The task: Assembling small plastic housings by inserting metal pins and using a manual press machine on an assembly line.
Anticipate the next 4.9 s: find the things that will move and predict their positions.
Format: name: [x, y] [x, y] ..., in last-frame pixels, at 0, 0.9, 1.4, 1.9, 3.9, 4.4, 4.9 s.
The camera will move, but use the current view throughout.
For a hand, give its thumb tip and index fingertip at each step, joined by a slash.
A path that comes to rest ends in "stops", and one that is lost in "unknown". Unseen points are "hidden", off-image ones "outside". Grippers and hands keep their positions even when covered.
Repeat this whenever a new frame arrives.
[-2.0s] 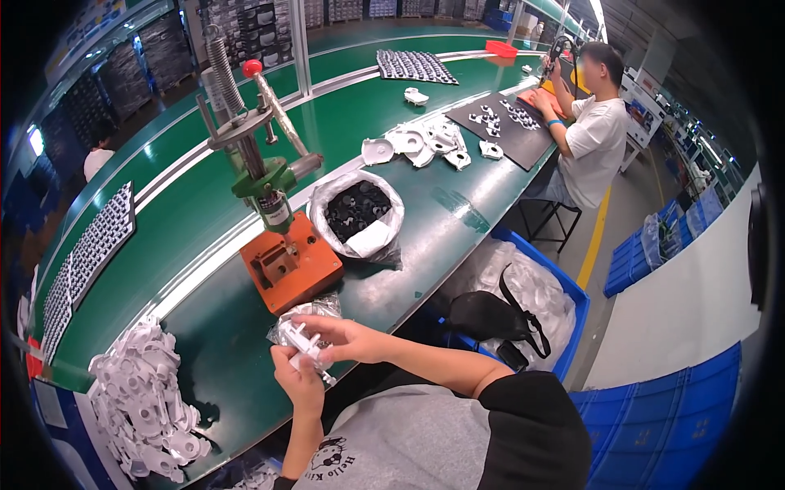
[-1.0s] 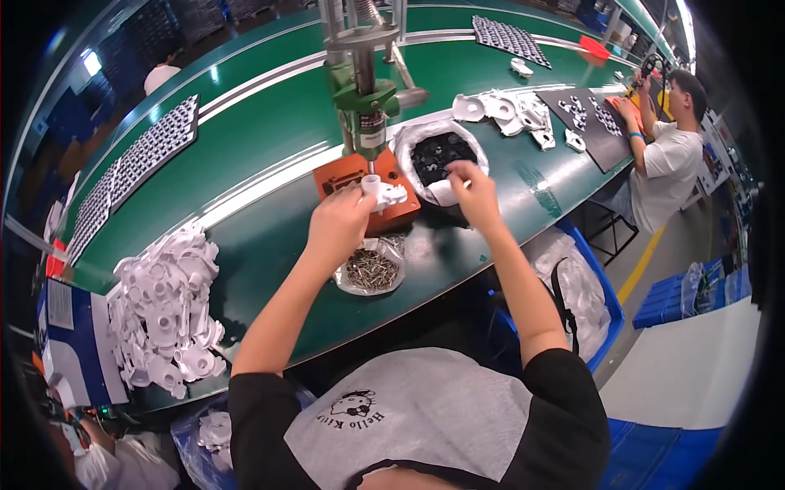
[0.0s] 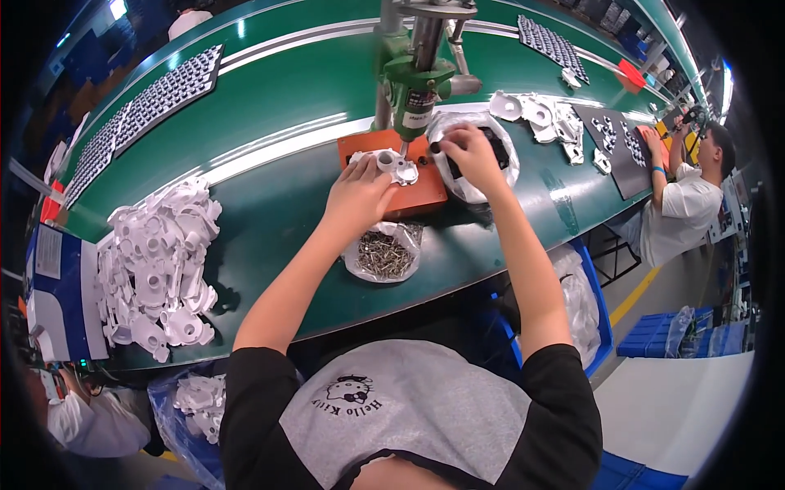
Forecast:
press lever with red knob: [459, 53] [459, 53] [459, 53] [459, 53] [434, 42] [502, 156] [537, 59]
white plastic housing: [388, 165] [385, 167] [384, 169] [386, 168] [351, 173] [382, 165] [391, 165]
small black plastic insert: [435, 147] [406, 159] [401, 163] [401, 163] [401, 163] [401, 163] hidden
left hand: [389, 189]/[381, 179] [395, 197]/[381, 178] [387, 188]/[379, 176] [386, 180]/[381, 176] [373, 188]/[371, 179] [376, 187]/[373, 168] [388, 169]/[378, 143]
right hand: [441, 145]/[445, 144] [411, 156]/[411, 156] [411, 182]/[416, 173] [370, 247]/[368, 242] outside [534, 274]/[528, 273] [608, 76]/[584, 48]

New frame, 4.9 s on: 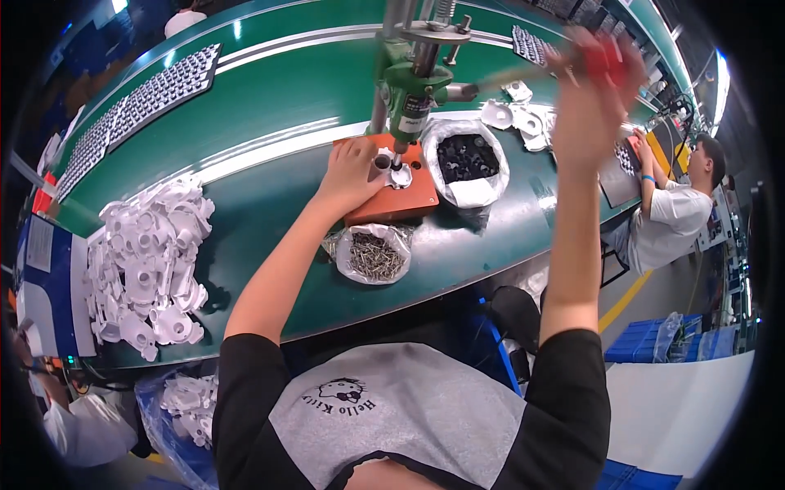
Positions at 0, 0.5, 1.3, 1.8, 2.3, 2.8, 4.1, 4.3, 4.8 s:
press lever with red knob: [534, 71] [459, 64] stops
white plastic housing: [388, 168] [306, 187] [279, 97] stops
white plastic housing: hidden hidden [531, 133] [518, 163] [353, 210] [374, 220] [400, 226] [387, 187] [388, 169]
left hand: [384, 172]/[375, 147] [306, 175]/[315, 169] [239, 182]/[208, 162] [201, 207]/[172, 193] [343, 221]/[329, 181] [370, 227]/[352, 196] [379, 243]/[387, 217] [367, 207]/[368, 199] [382, 184]/[378, 177]
right hand: [601, 89]/[579, 62] [495, 114]/[496, 102] [513, 146]/[518, 130] [528, 162]/[525, 142] [353, 238]/[349, 183] [381, 231]/[358, 200] [424, 204]/[393, 238] [457, 161]/[450, 166] [463, 142]/[465, 139]

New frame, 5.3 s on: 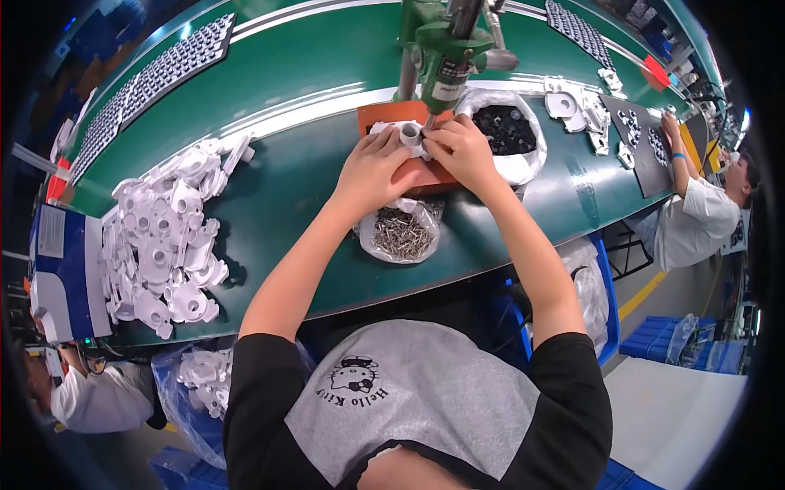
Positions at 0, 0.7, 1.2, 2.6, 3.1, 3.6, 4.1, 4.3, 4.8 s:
press lever with red knob: [495, 27] [495, 27] [495, 27] [495, 27] [495, 27] [495, 27] [529, 2] [541, 116] [533, 8]
white plastic housing: [407, 137] [407, 140] [407, 138] [411, 140] [412, 142] [413, 137] [410, 141] [405, 139] [424, 140]
left hand: [412, 173]/[406, 151] [410, 169]/[406, 151] [407, 167]/[405, 149] [401, 161]/[403, 150] [401, 162]/[403, 152] [402, 162]/[404, 151] [398, 165]/[402, 152] [398, 163]/[402, 152] [405, 150]/[399, 120]
right hand: [431, 140]/[429, 133] [433, 140]/[432, 133] [428, 144]/[428, 142] [436, 164]/[436, 165] [435, 132]/[435, 132] [450, 105]/[451, 106] unknown

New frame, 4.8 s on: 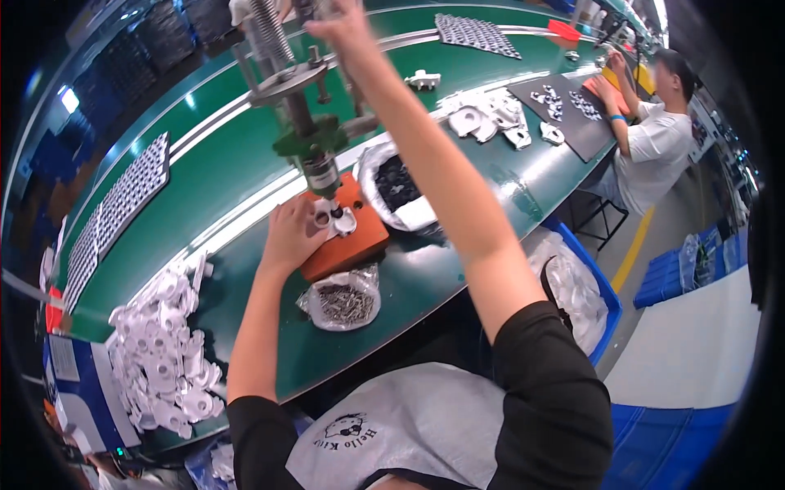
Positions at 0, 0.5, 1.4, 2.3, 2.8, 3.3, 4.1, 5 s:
press lever with red knob: [348, 67] [332, 83] stops
white plastic housing: [331, 218] [237, 171] [237, 171] [237, 171] [237, 171] [237, 171] hidden hidden
white plastic housing: hidden hidden [230, 289] [291, 282] [335, 299] [323, 265] [321, 281] [294, 240]
white plastic housing half: hidden hidden [488, 150] [392, 255] [342, 291] [343, 257] [334, 282] [301, 237]
left hand: [322, 231]/[309, 206] [235, 223]/[216, 208] [225, 276]/[206, 266] [255, 293]/[266, 283] [347, 319]/[314, 302] [323, 317]/[289, 277] [338, 308]/[298, 288] [300, 270]/[287, 265]
right hand: [319, 29]/[322, 14] [438, 137]/[442, 115] [456, 147]/[467, 138] [412, 227]/[380, 217] [353, 273]/[344, 250] [366, 264]/[349, 259] [344, 292]/[329, 287] [376, 226]/[375, 209]

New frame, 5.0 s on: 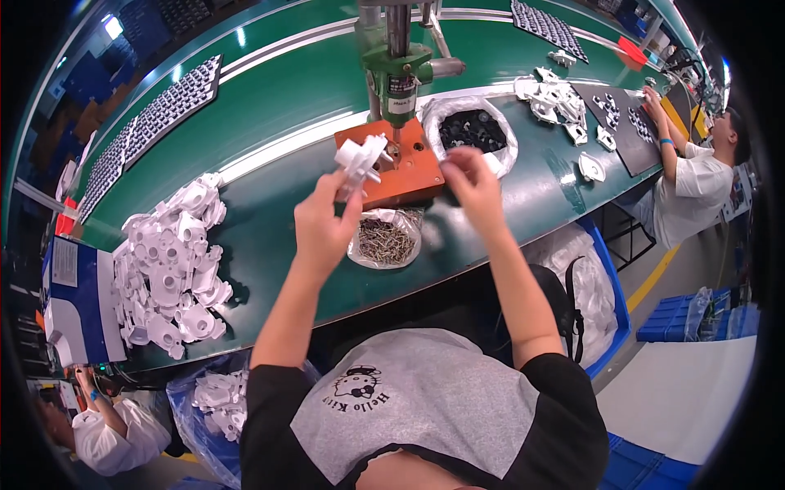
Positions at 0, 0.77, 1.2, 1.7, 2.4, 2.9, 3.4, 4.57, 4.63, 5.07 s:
press lever with red knob: [438, 34] [438, 34] [438, 34] [438, 34] [438, 34] [438, 34] [438, 34] hidden hidden [409, 32]
white plastic housing: [361, 159] [381, 154] [373, 152] [371, 156] [372, 157] [374, 156] [372, 156] [370, 152] [367, 153] [353, 156]
left hand: [359, 191]/[347, 183] [397, 181]/[383, 166] [401, 196]/[385, 167] [385, 178]/[383, 167] [382, 176]/[381, 164] [382, 176]/[381, 164] [383, 176]/[382, 165] [386, 177]/[386, 168] [385, 179]/[385, 170] [362, 177]/[362, 167]
right hand: [441, 170]/[442, 154] [457, 135]/[460, 135] [403, 146]/[408, 144] [405, 164]/[414, 154] [391, 232]/[395, 229] [386, 234]/[388, 228] [412, 148]/[414, 147] [439, 75]/[435, 65] [438, 33]/[430, 33] [572, 79]/[560, 79]

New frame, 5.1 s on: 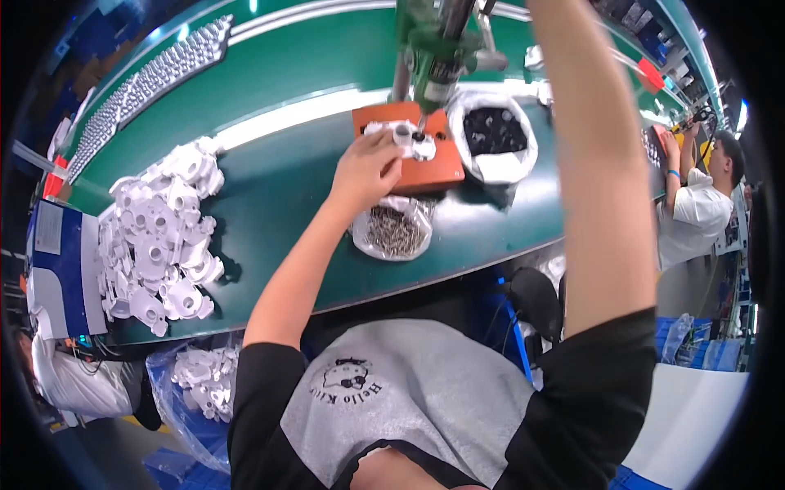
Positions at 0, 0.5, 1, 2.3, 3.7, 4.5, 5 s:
press lever with red knob: [486, 27] [598, 89] [598, 58] [515, 32] stops
white plastic housing: [404, 138] [429, 140] [463, 145] [391, 47] stops
white plastic housing half: hidden hidden hidden [549, 200] [458, 227] [435, 211] [422, 155]
white plastic housing: hidden hidden hidden [231, 154] [416, 224] [412, 215] [416, 153]
left hand: [397, 160]/[399, 150] [408, 162]/[411, 152] [423, 146]/[422, 119] [242, 169]/[231, 147] [418, 260]/[414, 204] [427, 242]/[414, 208] [404, 174]/[404, 159]
right hand: [626, 118]/[614, 114] [662, 127]/[644, 127] [631, 52]/[613, 35] [552, 200]/[557, 194] [468, 214]/[450, 178] [449, 204]/[453, 187] [502, 159]/[503, 149]

